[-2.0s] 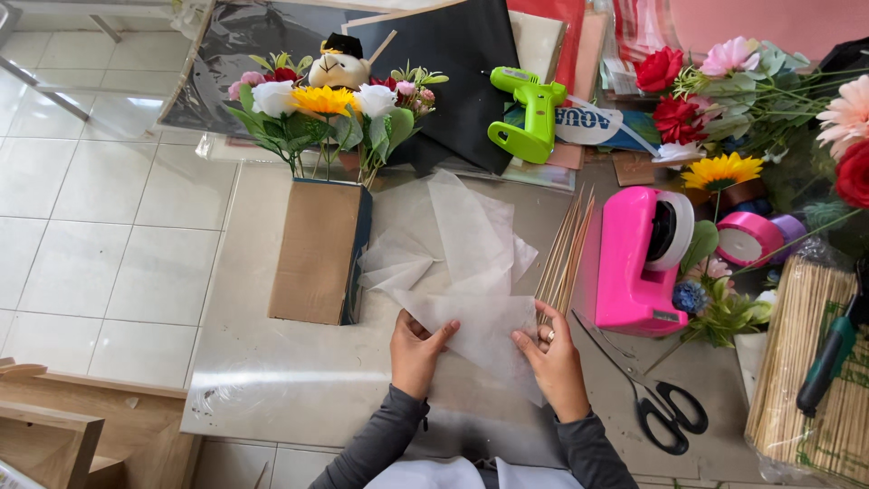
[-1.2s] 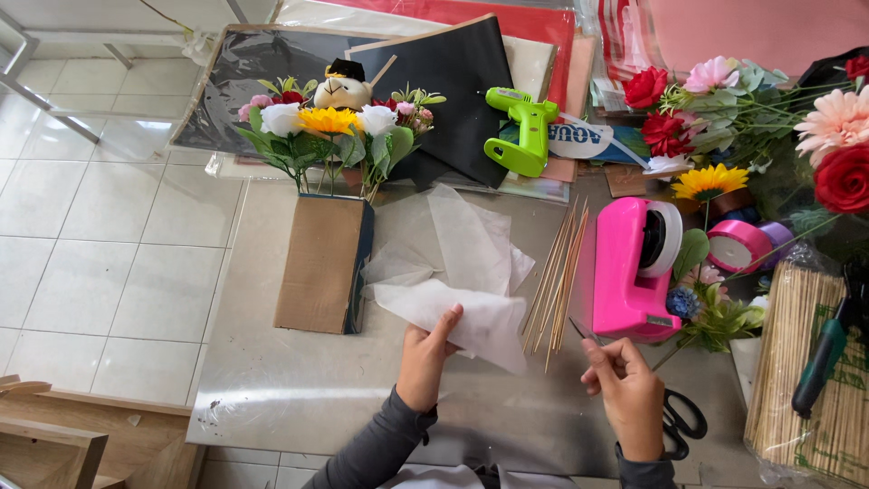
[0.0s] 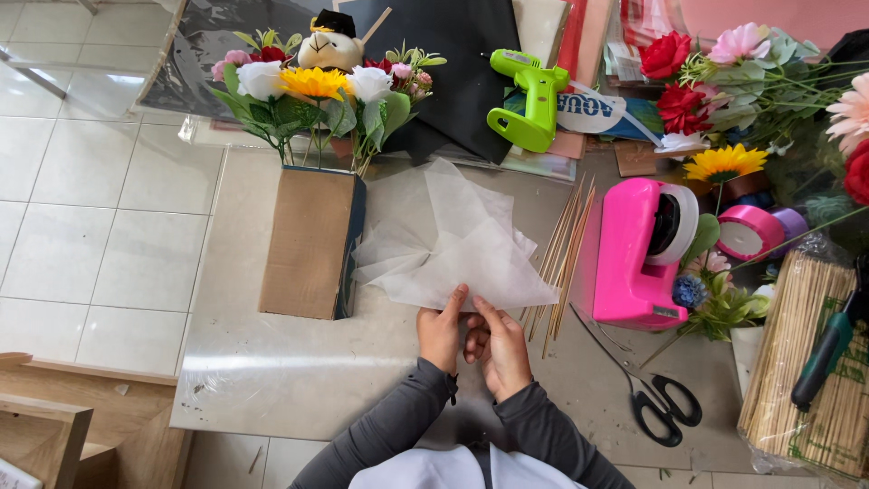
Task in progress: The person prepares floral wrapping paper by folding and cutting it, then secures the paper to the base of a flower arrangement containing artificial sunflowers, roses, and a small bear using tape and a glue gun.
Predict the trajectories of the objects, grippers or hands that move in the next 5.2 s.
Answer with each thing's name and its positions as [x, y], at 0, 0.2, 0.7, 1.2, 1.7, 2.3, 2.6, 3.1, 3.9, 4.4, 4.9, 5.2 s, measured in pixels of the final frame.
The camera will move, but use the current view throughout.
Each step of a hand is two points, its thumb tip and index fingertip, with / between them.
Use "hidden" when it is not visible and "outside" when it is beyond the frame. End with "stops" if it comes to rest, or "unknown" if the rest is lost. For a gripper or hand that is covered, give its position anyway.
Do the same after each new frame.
white tissue paper fan: [472, 274] [471, 276] [469, 275] [474, 284] [464, 289] [482, 288] [495, 283] [470, 281] [483, 291] [501, 341] [512, 363] [528, 377]
left hand: [469, 287]/[460, 284] [463, 288]/[459, 287] [472, 291]/[465, 308] [509, 314]/[494, 353] [495, 295]/[504, 287] [521, 330]/[516, 308] [515, 319]/[507, 309] [507, 314]/[501, 283] [510, 316]/[490, 269] [539, 338]/[525, 339] [541, 360]/[537, 347] [555, 352]/[543, 350]
right hand: [476, 298]/[477, 316] [478, 297]/[478, 317] [475, 302]/[476, 322] [467, 314]/[468, 334] [523, 320]/[525, 298] [528, 321]/[527, 314] [526, 327]/[524, 318] [511, 325]/[516, 313] [522, 320]/[525, 320] [528, 352]/[532, 343] [539, 359]/[546, 345] [561, 352]/[566, 343]

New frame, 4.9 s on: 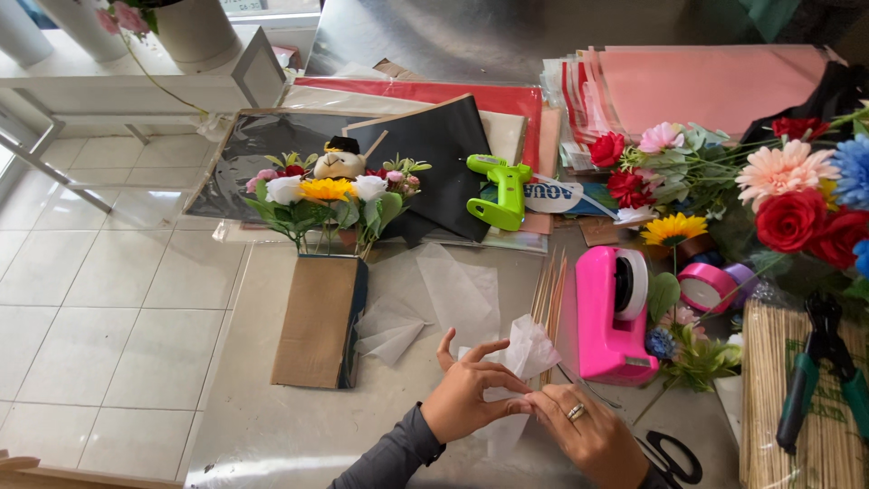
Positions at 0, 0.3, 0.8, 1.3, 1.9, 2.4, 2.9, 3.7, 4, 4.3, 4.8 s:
white tissue paper fan: [505, 414] [522, 428] [498, 423] [496, 417] [503, 397] [499, 425] [505, 423] [468, 453] [512, 422] [515, 394] [465, 429]
left hand: [531, 410]/[528, 399] [546, 403]/[536, 403] [516, 392]/[504, 400] [510, 383]/[500, 392] [506, 371]/[504, 380] [524, 376]/[525, 380] [520, 367]/[515, 378] [512, 439]/[525, 448] [521, 387]/[527, 356] [526, 376]/[523, 374] [515, 412]/[514, 434]
right hand: [530, 408]/[533, 393] [549, 401]/[552, 390] [653, 344]/[655, 345] [649, 334]/[652, 342] [640, 384]/[638, 396] [535, 377]/[536, 380] [530, 378]/[531, 367] [520, 437]/[507, 422] [530, 390]/[531, 383] [535, 381]/[536, 379] [525, 412]/[515, 406]

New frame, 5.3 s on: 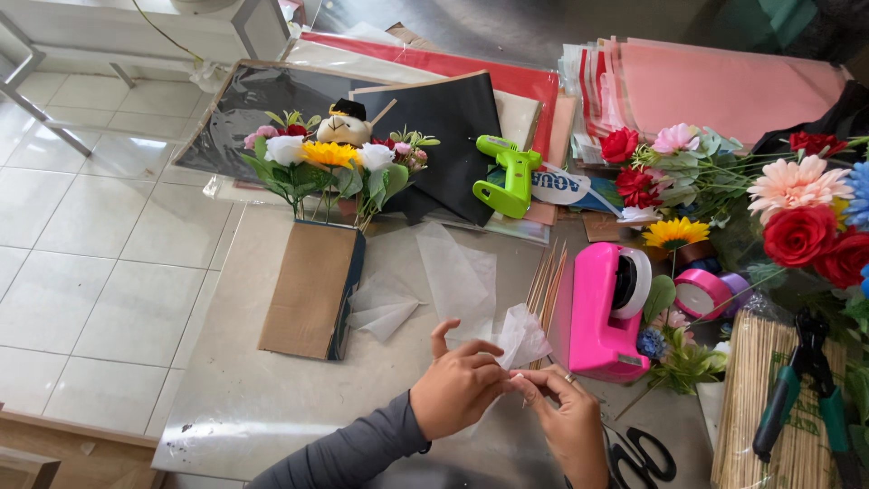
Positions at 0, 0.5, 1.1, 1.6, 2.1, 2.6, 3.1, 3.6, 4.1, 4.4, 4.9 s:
white tissue paper fan: [482, 407] [461, 416] [395, 403] [400, 377] [382, 373] [361, 367] [337, 361] [260, 327] [308, 336] [386, 307] [407, 268]
flower arrangement with bear on cardboard base: [326, 231] [326, 231] [326, 231] [326, 231] [326, 231] [326, 231] [326, 231] [326, 231] [350, 269] [324, 268] [378, 293]
left hand: [510, 380]/[502, 386] [480, 387]/[487, 399] [442, 387]/[440, 398] [416, 380]/[408, 362] [391, 378]/[398, 382] [399, 363]/[396, 373] [353, 343]/[356, 341] [273, 270]/[283, 297] [307, 272]/[329, 283] [319, 291]/[331, 279] [388, 301]/[382, 301]
right hand: [517, 385]/[515, 381] [493, 392]/[497, 398] [447, 380]/[450, 386] [415, 356]/[426, 372] [409, 346]/[422, 373] [386, 322]/[406, 351] [343, 304]/[369, 329] [378, 243]/[386, 261] [390, 280]/[417, 281] [413, 372]/[420, 326] [390, 279]/[409, 273]

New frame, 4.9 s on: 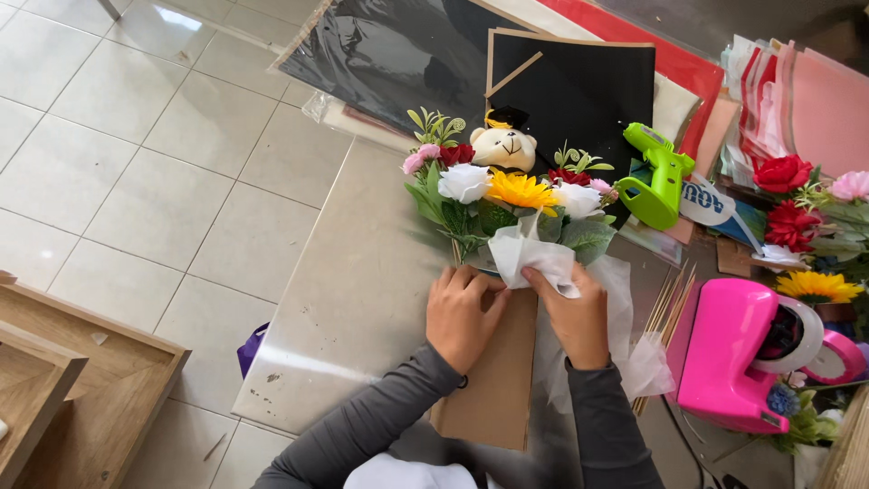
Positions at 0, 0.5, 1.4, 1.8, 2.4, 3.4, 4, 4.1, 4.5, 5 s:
white tissue paper fan: [532, 258] [541, 252] [527, 244] [535, 244] [607, 262] [599, 287] [599, 287] [599, 287] [599, 287] [597, 297]
green glue gun: [660, 177] [660, 177] [660, 177] [660, 177] [660, 177] [668, 172] [705, 172] [695, 175] [656, 199] [662, 203]
left hand: [508, 291]/[498, 288] [501, 283]/[496, 283] [474, 252]/[474, 249] [474, 249]/[488, 241] [476, 263]/[448, 246] [468, 279]/[443, 267] [466, 276]/[444, 264] stops
right hand: [519, 268]/[537, 265] [523, 298]/[516, 286] [507, 278]/[492, 264] [509, 280]/[502, 258] [593, 307]/[598, 289] [650, 185]/[665, 182] [727, 166]/[692, 166] [713, 166]/[686, 170] [670, 187]/[666, 217] [599, 311]/[608, 303]

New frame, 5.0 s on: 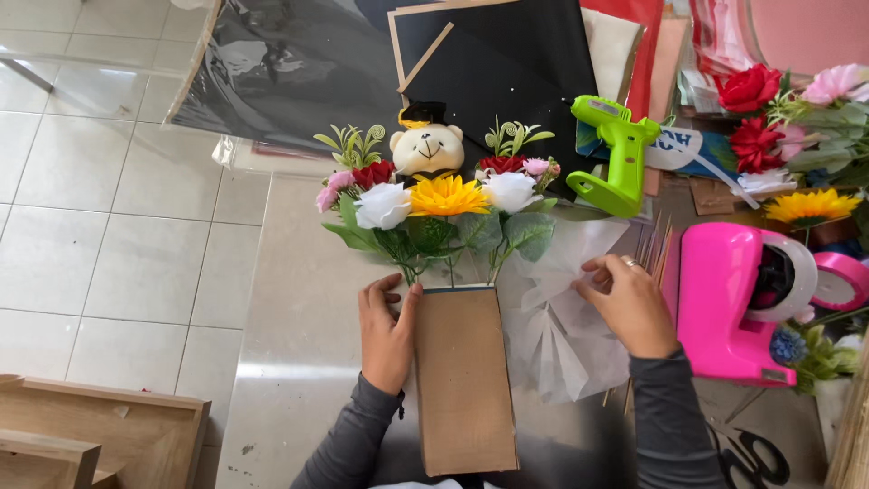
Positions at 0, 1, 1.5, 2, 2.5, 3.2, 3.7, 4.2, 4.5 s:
white tissue paper fan: [570, 265] [559, 325] [690, 165] [654, 136] stops
flower arrangement with bear on cardboard base: [454, 293] [418, 280] [405, 276] stops
black-handled scissors: [744, 455] [744, 455] [744, 455] [744, 455] [744, 455] [744, 455] [744, 455] [744, 455] [725, 433]
white tissue paper sheet: [525, 320] [525, 320] [525, 320] [622, 317] outside [643, 435] [605, 399] [609, 426] [629, 453]
small pleated white tissue fan: [562, 356] [513, 315] [652, 230] [664, 211] stops
crumpled white tissue piece: [608, 364] [608, 364] [608, 364] [608, 364] [607, 414] [561, 434] [535, 396] [510, 359] [532, 384]
left hand: [417, 281]/[397, 276] [451, 440]/[481, 432] [437, 457]/[449, 428] [480, 430]/[486, 414] [573, 381]/[582, 347] [552, 403]/[564, 376] [531, 382]/[541, 376] [520, 373]/[530, 375] [591, 425]/[580, 405]
right hand: [576, 279]/[584, 268] [567, 321]/[560, 300] [666, 245]/[707, 225] [633, 264]/[647, 258] [812, 381]/[780, 328] [646, 403]/[660, 401] [559, 439]/[561, 420] [626, 410]/[645, 407] [716, 443]/[726, 419]

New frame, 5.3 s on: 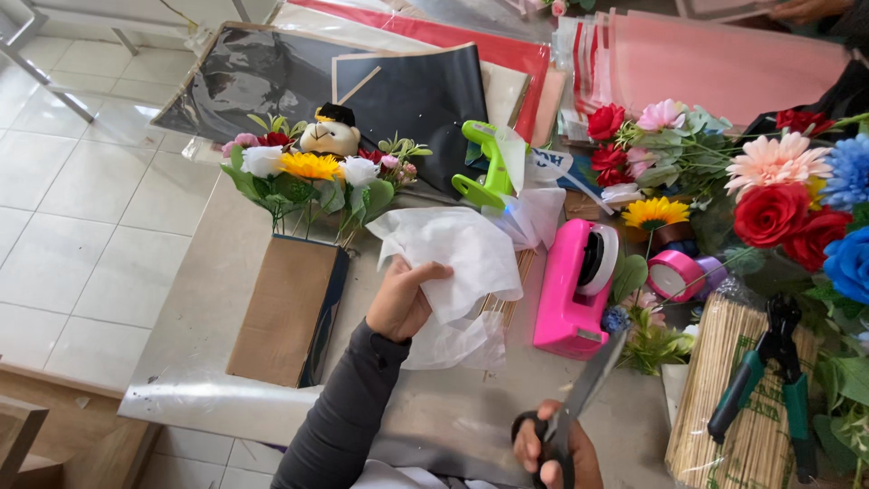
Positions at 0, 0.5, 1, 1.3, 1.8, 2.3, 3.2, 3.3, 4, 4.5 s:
black-handled scissors: [565, 414] [531, 403] [522, 398] [522, 386] [519, 375] [523, 394] [519, 396] [513, 390] [533, 388] [524, 385]
white tissue paper sheet: [451, 251] [458, 264] [439, 239] [446, 242] [453, 264] [447, 265] [467, 285] [469, 288] [482, 313] [468, 307]
left hand: [451, 268]/[454, 255] [459, 281]/[458, 246] [447, 264]/[443, 259] [451, 269]/[446, 246] [486, 278]/[449, 237] [469, 272]/[463, 254] [481, 292]/[473, 271] [488, 298]/[479, 272] [496, 319]/[487, 302] [484, 304]/[473, 286]
right hand: [547, 469]/[537, 418] [530, 421]/[508, 420] [520, 418]/[499, 420] [560, 439]/[498, 410] [568, 442]/[493, 398] [542, 443]/[502, 433] [547, 447]/[495, 433] [560, 449]/[493, 422] [549, 433]/[502, 417] [555, 448]/[491, 417]

